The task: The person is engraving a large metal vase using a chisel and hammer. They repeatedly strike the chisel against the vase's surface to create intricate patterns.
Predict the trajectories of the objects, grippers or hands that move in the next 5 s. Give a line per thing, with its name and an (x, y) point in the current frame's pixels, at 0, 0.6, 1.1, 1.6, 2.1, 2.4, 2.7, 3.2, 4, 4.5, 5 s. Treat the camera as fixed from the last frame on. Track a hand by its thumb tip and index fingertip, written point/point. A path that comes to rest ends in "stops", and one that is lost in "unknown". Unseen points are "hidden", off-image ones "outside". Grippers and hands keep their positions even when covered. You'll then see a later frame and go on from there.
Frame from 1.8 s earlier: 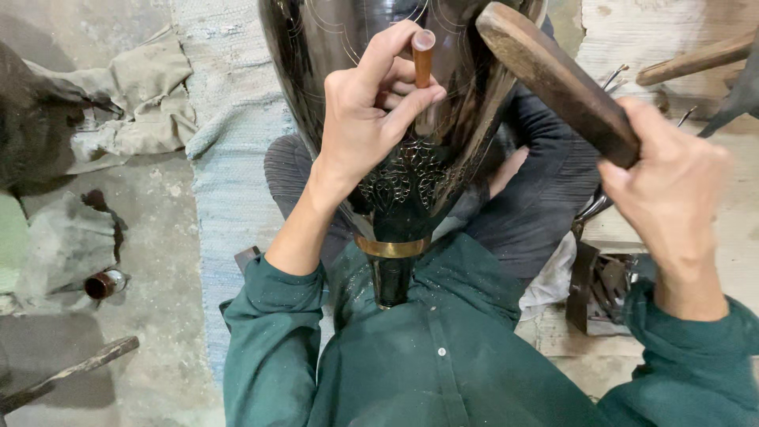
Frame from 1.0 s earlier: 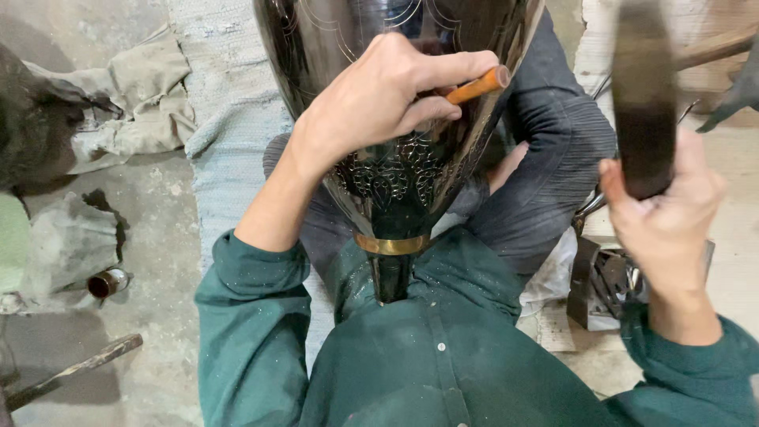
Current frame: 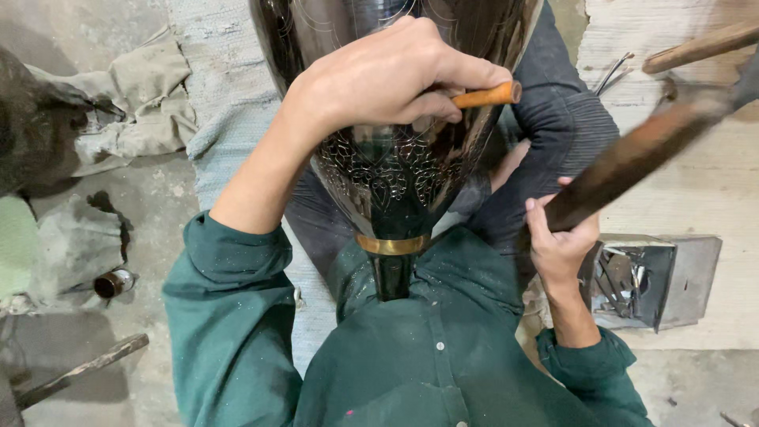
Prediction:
orange-handled chisel: (479, 98) (469, 87) (421, 63) (416, 53) (433, 57) (439, 61) (430, 76) (439, 81) (478, 129) (482, 109) (483, 127)
flat wooden mallet stick: (629, 164) (598, 118) (644, 40) (560, 46) (591, 41) (651, 46) (572, 68) (568, 75) (553, 182) (522, 170) (570, 175)
left hand: (460, 114)/(510, 76) (452, 103)/(491, 52) (431, 83)/(417, 35) (430, 68)/(410, 17) (441, 80)/(431, 30) (444, 88)/(440, 31) (438, 97)/(433, 49) (443, 104)/(445, 52) (454, 144)/(506, 116) (465, 120)/(510, 89) (463, 131)/(512, 114)
right hand: (534, 199)/(557, 186) (588, 166)/(612, 150) (652, 96)/(654, 49) (642, 93)/(640, 51) (653, 89)/(662, 55) (664, 102)/(671, 54) (623, 122)/(638, 76) (630, 121)/(644, 84) (543, 208)/(565, 192) (527, 212)/(544, 182) (546, 195)/(569, 182)

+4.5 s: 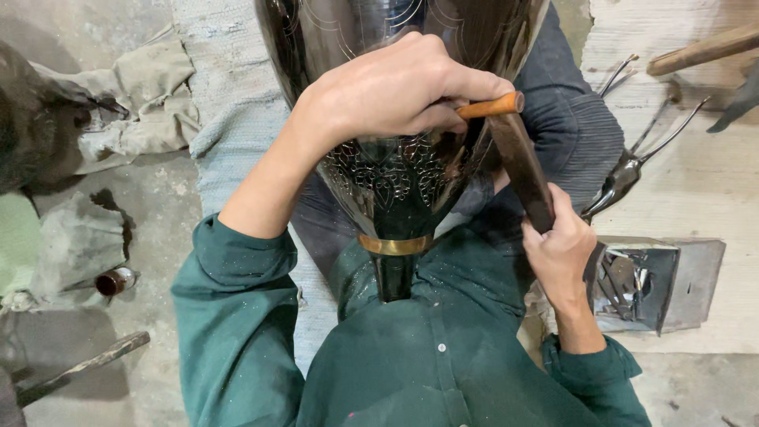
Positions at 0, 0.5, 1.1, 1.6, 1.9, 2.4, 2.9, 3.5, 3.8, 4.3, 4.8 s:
orange-handled chisel: (483, 109) (483, 127) (448, 78) (397, 73) (425, 60) (426, 67) (414, 58) (400, 73) (402, 72) (405, 71) (471, 74)
flat wooden mallet stick: (523, 170) (572, 176) (578, 92) (549, 57) (546, 62) (562, 66) (660, 39) (532, 23) (476, 70) (551, 34) (661, 87)
left hand: (465, 120)/(511, 89) (463, 131)/(513, 114) (443, 102)/(450, 51) (424, 81)/(403, 39) (434, 87)/(433, 30) (433, 84)/(424, 27) (428, 78)/(411, 34) (417, 80)/(392, 66) (398, 92)/(377, 77) (425, 81)/(403, 40) (460, 105)/(483, 52)
right hand: (528, 212)/(546, 182) (547, 196)/(571, 182) (628, 152)/(641, 117) (630, 110)/(622, 67) (621, 124)/(628, 71) (639, 116)/(631, 68) (633, 83)/(644, 32) (650, 48)/outside (661, 76)/(616, 23) (643, 74)/(638, 23) (621, 157)/(651, 127)

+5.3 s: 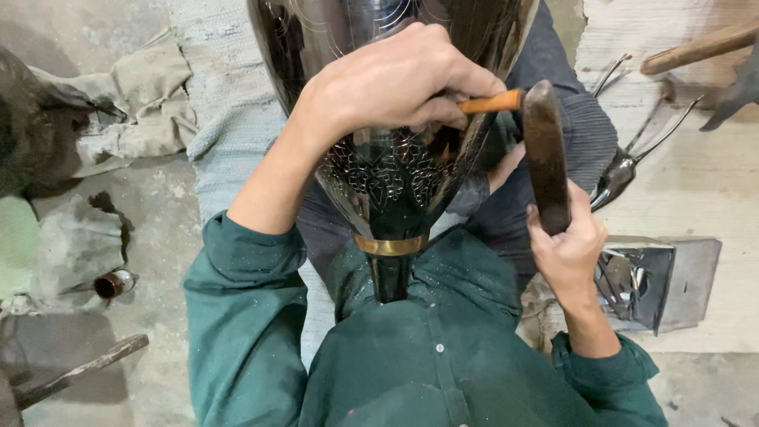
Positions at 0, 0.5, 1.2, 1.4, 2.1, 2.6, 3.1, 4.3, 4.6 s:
orange-handled chisel: (485, 104) (484, 102) (432, 54) (431, 53) (413, 77) (404, 85) (375, 104) (475, 110) (483, 120)
flat wooden mallet stick: (547, 160) (624, 141) (651, 58) (673, 43) (553, 58) (534, 37) (502, 55) (605, 166) (581, 158)
left hand: (464, 120)/(505, 87) (462, 114)/(497, 85) (440, 80)/(433, 24) (440, 82)/(437, 20) (426, 94)/(415, 45) (417, 93)/(398, 74) (398, 101)/(367, 89) (456, 116)/(494, 94) (459, 133)/(492, 110)
right hand: (534, 208)/(557, 181) (563, 185)/(597, 163) (630, 121)/(654, 88) (644, 87)/(653, 53) (635, 105)/(625, 58) (670, 65)/(626, 21) (632, 66)/(590, 15) (569, 192)/(595, 171) (556, 193)/(581, 175)

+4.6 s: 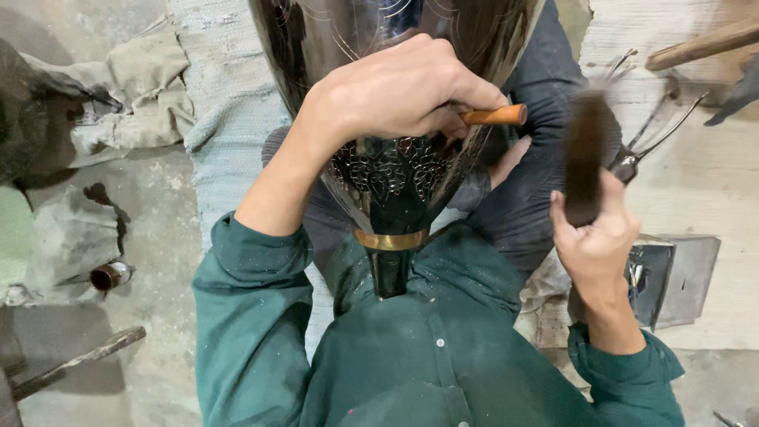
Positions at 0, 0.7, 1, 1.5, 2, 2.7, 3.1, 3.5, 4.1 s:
orange-handled chisel: (489, 116) (488, 94) (415, 69) (420, 70) (387, 104) (420, 100) (420, 96) (413, 100) (394, 70)
flat wooden mallet stick: (586, 157) (624, 128) (547, 116) (656, 36) (537, 63) (553, 80) (554, 74) (544, 51) (565, 95)
left hand: (464, 130)/(498, 106) (471, 108)/(502, 74) (429, 86)/(420, 31) (431, 85)/(421, 36) (409, 105)/(377, 87) (430, 103)/(420, 75) (431, 105)/(419, 77) (425, 109)/(409, 93) (415, 86)/(402, 45)
right hand: (559, 191)/(586, 174) (588, 177)/(621, 144) (586, 168)/(596, 129) (656, 91)/(667, 38) (639, 101)/(626, 49) (670, 88)/(650, 43) (666, 87)/(651, 22) (657, 99)/(641, 48) (581, 157)/(605, 120)

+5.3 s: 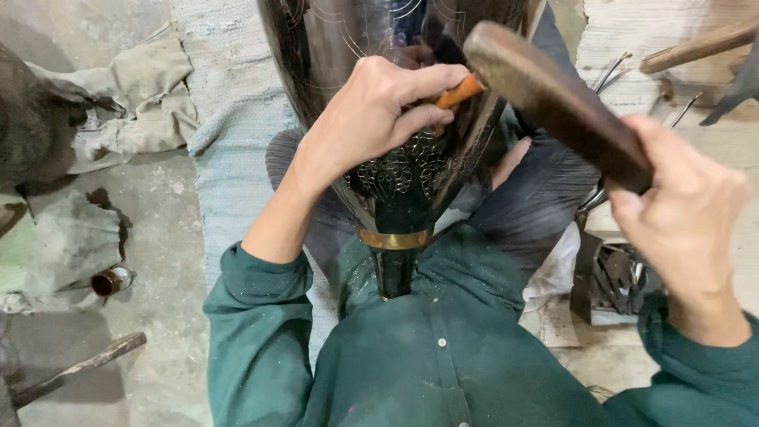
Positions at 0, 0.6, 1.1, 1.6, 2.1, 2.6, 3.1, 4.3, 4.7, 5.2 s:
orange-handled chisel: (458, 94) (449, 109) (454, 116) (394, 74) (280, 128) (317, 193) (370, 241) hidden hidden hidden
flat wooden mallet stick: (560, 107) (547, 120) (621, 138) (619, 149) (491, 238) (485, 224) (485, 224) (518, 270) (527, 238) (472, 245)
large engraved metal vase: (398, 90) (398, 90) (398, 90) (398, 90) (398, 90) (398, 78) (399, 101) (342, 177) (354, 155) (367, 110)
left hand: (452, 115)/(467, 71) (447, 128)/(456, 97) (444, 131)/(469, 98) (404, 84)/(401, 46) (292, 127)/(295, 124) (325, 190)/(330, 192) (391, 245)/(379, 227) (379, 277)/(413, 255) (379, 287)/(420, 256) (359, 260)/(412, 246)
right hand: (612, 173)/(624, 126) (610, 167)/(625, 125) (597, 179)/(626, 147) (561, 201)/(585, 193) (475, 229)/(495, 206) (439, 237)/(453, 197) (413, 265)/(445, 202) (508, 278)/(544, 234) (514, 251)/(558, 207) (465, 242)/(483, 207)

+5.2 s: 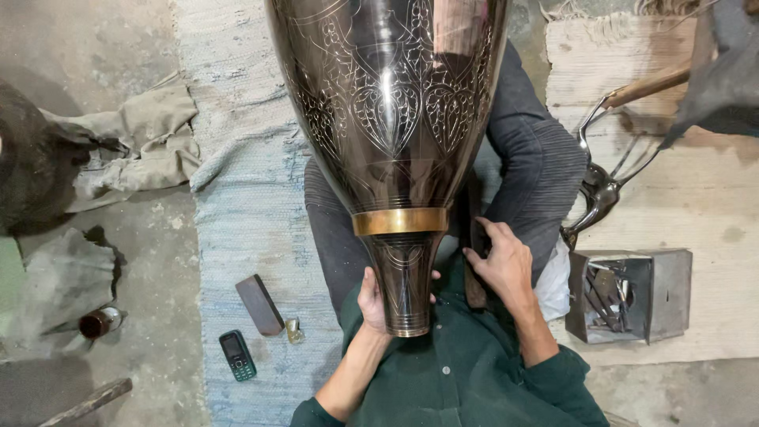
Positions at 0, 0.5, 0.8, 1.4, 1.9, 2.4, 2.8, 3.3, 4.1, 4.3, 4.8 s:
orange-handled chisel: hidden hidden hidden hidden hidden (309, 213) (354, 125) (368, 95) (408, 104) (419, 106) (439, 118)
flat wooden mallet stick: (474, 243) (471, 226) (471, 226) (471, 226) (471, 226) (466, 220) (463, 226) (464, 225) (549, 160) (510, 155) (603, 100)
left hand: (366, 266)/(416, 252) (367, 268)/(407, 246) (361, 252)/(408, 236) (356, 253)/(404, 241) (359, 253)/(403, 239) (316, 216)/(322, 212) (378, 143)/(358, 105) (396, 115)/(381, 75) (417, 129)/(416, 74) (420, 135)/(431, 82) (421, 136)/(454, 95)
right hand: (465, 247)/(479, 213) (454, 224)/(476, 158) (445, 201)/(468, 140) (436, 204)/(467, 143) (443, 201)/(470, 143) (434, 236)/(480, 187) (439, 242)/(485, 190) (446, 237)/(484, 195) (505, 215)/(516, 209) (514, 200)/(534, 175) (550, 164)/(572, 142)

